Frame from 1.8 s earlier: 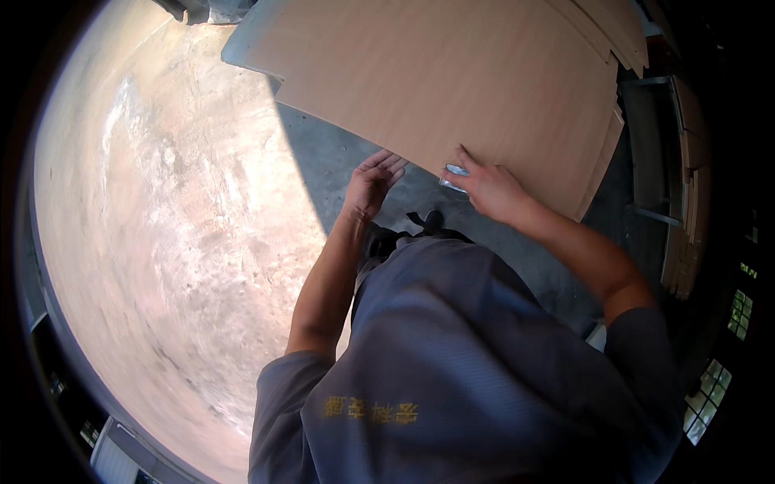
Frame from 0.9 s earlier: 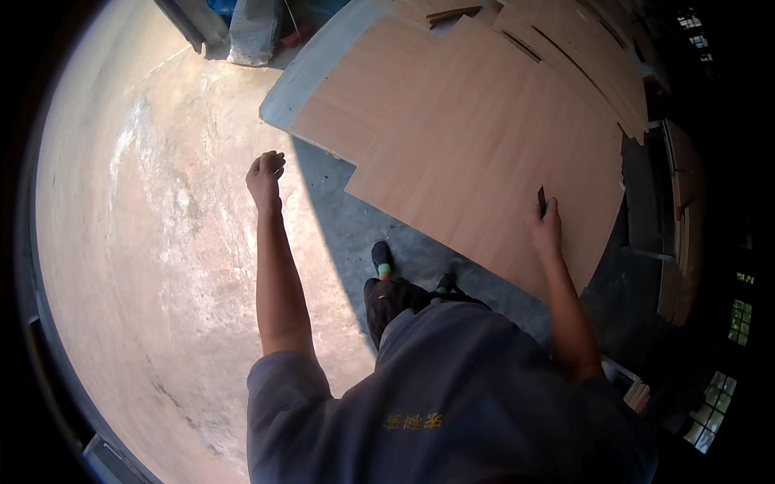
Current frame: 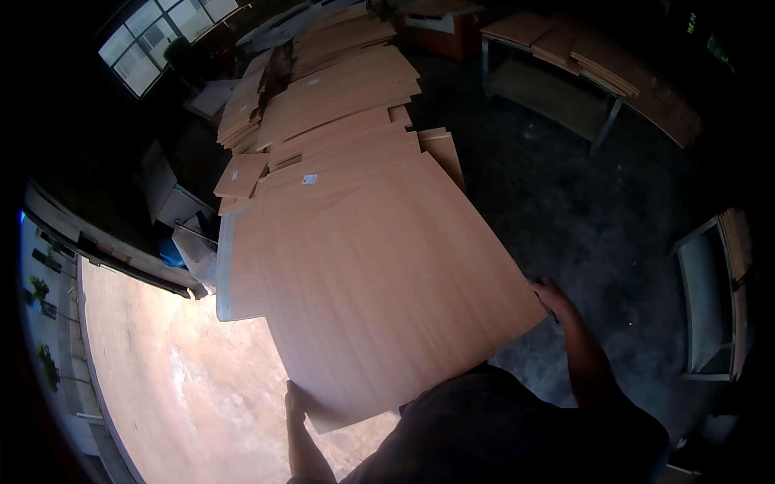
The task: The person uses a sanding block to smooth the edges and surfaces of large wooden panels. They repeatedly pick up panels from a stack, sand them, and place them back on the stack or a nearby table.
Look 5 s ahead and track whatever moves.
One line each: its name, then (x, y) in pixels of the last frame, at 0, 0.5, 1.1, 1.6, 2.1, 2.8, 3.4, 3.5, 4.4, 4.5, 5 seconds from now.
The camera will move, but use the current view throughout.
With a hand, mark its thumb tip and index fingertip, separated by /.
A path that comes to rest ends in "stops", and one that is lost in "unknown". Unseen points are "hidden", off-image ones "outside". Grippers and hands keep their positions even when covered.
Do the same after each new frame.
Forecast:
small dark sanding block: (539, 284) (544, 205) (607, 156) (586, 100) (541, 55) (493, 23) (458, 12) (460, 7) (453, 25) (448, 25) (443, 26)
plain squarish wooden panel: (387, 284) (417, 245) (509, 105) (503, 55) (473, 24) (436, 14) (424, 22) (425, 19) (432, 24) (435, 25) (438, 19)
left hand: (288, 380)/(300, 384) (329, 365)/(342, 367) (407, 131)/(410, 149) (425, 56)/(427, 72) (412, 22)/(408, 31) (389, 15)/(386, 23) (377, 34)/(374, 43) (380, 32)/(380, 41) (401, 24)/(395, 25) (397, 19)/(390, 18) (408, 21)/(404, 21)
right hand: (521, 283)/(521, 282) (534, 201)/(536, 210) (602, 151)/(600, 159) (584, 97)/(583, 104) (539, 52)/(539, 57) (488, 21)/(491, 26) (456, 11)/(460, 14) (459, 7)/(463, 9) (451, 24)/(456, 27) (444, 24)/(450, 26) (440, 26)/(449, 26)

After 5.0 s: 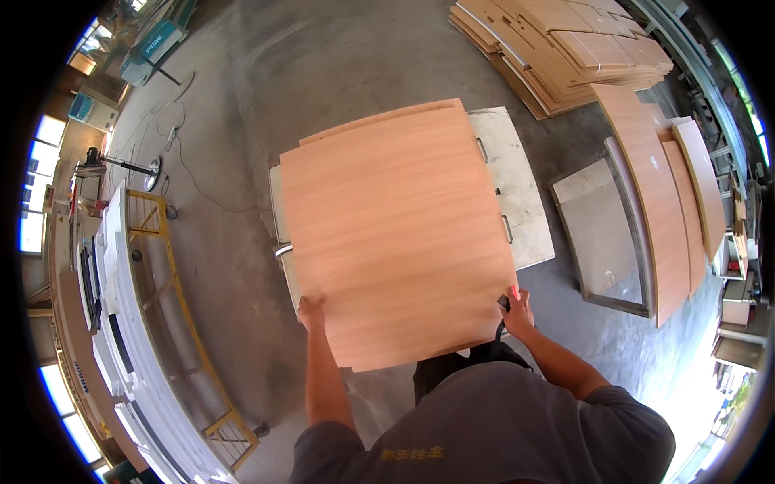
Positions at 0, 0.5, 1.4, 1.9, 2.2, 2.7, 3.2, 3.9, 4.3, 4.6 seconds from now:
small dark sanding block: (505, 302) (519, 291) (518, 318) (505, 269) (524, 282) (611, 307) (641, 296) (669, 284) (677, 329) (698, 311)
plain squarish wooden panel: (394, 236) (403, 235) (409, 232) (414, 237) (430, 243) (560, 222) (639, 239) (655, 200) (676, 209) (676, 209)
left hand: (325, 298)/(304, 297) (336, 303)/(319, 294) (325, 314)/(333, 316) (358, 285)/(356, 288) (363, 280)/(360, 284) (419, 273)/(410, 276) (572, 239)/(552, 244) (629, 278)/(627, 254) (679, 285)/(675, 282) (695, 253)/(684, 255)
right hand: (502, 310)/(511, 287) (514, 297)/(521, 275) (515, 322)/(518, 323) (500, 275)/(502, 274) (519, 285)/(519, 284) (611, 307)/(604, 310) (658, 307)/(651, 312) (668, 289)/(669, 281) (676, 327)/(673, 331) (698, 307)/(695, 311)

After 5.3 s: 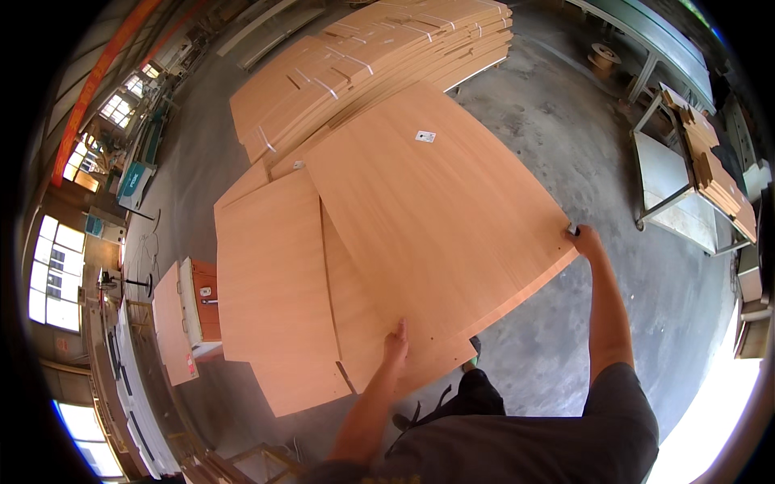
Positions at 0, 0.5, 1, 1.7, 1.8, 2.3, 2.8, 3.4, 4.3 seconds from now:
small dark sanding block: (573, 230) (539, 322) (462, 394) (374, 372) (371, 399) (354, 405) (330, 284) (322, 175) (218, 224)
rectangular wooden panel with white label: (436, 212) (416, 292) (352, 343) (307, 301) (305, 295) (303, 306) (300, 304) (311, 307) (311, 307)
rectangular wooden panel with white label: (527, 292) (492, 412) (400, 478) (264, 418) (255, 416) stops
left hand: (403, 318)/(408, 339) (343, 396)/(353, 406) (290, 420)/(305, 427) (244, 369)/(252, 371) (242, 363)/(250, 363) (239, 330)/(227, 320) (253, 305)/(237, 292) (252, 312)/(236, 296) (258, 308)/(242, 294)
right hand: (562, 236)/(575, 238) (531, 318)/(530, 328) (448, 391)/(455, 396) (362, 381)/(384, 366) (359, 403)/(381, 391) (348, 407)/(360, 398) (327, 287)/(334, 283) (324, 181)/(320, 174) (223, 228)/(222, 224)

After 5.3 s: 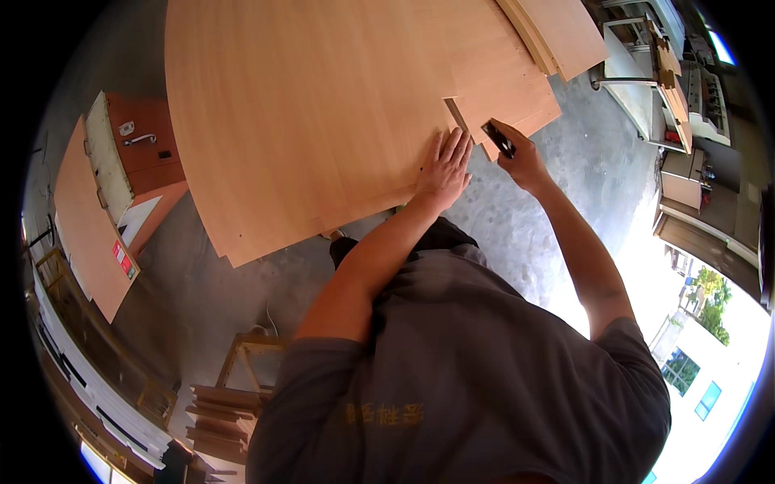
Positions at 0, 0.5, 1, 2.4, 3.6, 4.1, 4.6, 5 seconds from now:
small dark sanding block: (498, 138) (448, 163) (397, 178) (424, 186) (386, 190) (487, 249) (488, 213) (490, 120)
rectangular wooden panel with white label: (309, 103) (309, 103) (309, 103) (314, 106) outside (345, 94) (342, 102) (343, 111)
left hand: (465, 177)/(463, 141) (240, 299)/(227, 305) (220, 261)/(237, 238) (219, 206)/(221, 209) unknown
right hand: (504, 158)/(496, 127) (474, 158)/(438, 161) (425, 174)/(384, 175) (443, 194)/(419, 187) (371, 210)/(388, 174) (481, 251)/(503, 244) (482, 218)/(497, 208) (486, 125)/(495, 115)

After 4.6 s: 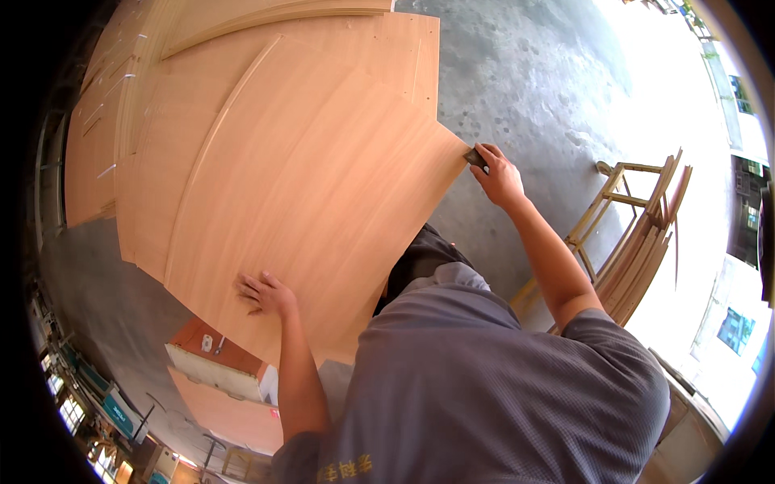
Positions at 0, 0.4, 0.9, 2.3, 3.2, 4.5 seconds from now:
small dark sanding block: (477, 160) (395, 97) (302, 30) (218, 305) (396, 156) (340, 360)
rectangular wooden panel with white label: (309, 194) (316, 198) (316, 198) (316, 198) (302, 214) (285, 274)
left hand: (265, 272)/(241, 276) (275, 280)/(248, 284) (285, 281)/(254, 283) (280, 254)/(256, 255) (310, 354)/(306, 360) (284, 362)/(300, 346)
right hand: (476, 169)/(480, 147) (397, 106)/(395, 88) (308, 36)/(291, 31) (217, 297)/(221, 313) (409, 158)/(374, 156) (352, 353)/(335, 349)

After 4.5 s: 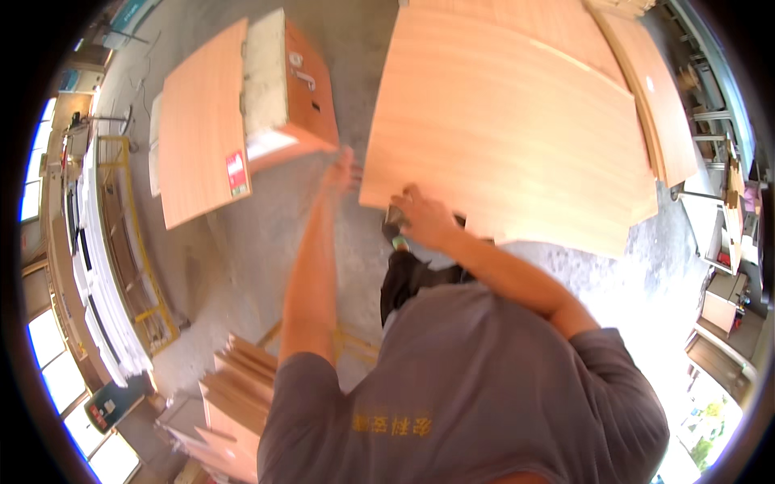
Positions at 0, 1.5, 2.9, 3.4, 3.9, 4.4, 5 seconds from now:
small dark sanding block: (395, 215) (315, 96) (396, 188) (429, 205) (520, 248) (574, 250) (588, 162)
rectangular wooden panel with white label: (503, 139) (203, 161) (194, 134) (208, 128) (215, 93) stops
rectangular wooden panel with white label: (461, 57) (461, 57) (461, 57) (461, 57) (516, 110) (495, 118) hidden
left hand: (347, 150)/(361, 166) (223, 283)/(241, 284) (238, 212)/(255, 221) (245, 201)/(254, 206) (418, 95)/(417, 75) (460, 86)/(452, 60) unknown
right hand: (413, 227)/(408, 205) (305, 82)/(310, 84) (387, 196)/(392, 194) (413, 203)/(438, 200) (515, 246)/(531, 255) (569, 252)/(582, 250) (584, 164)/(590, 158)

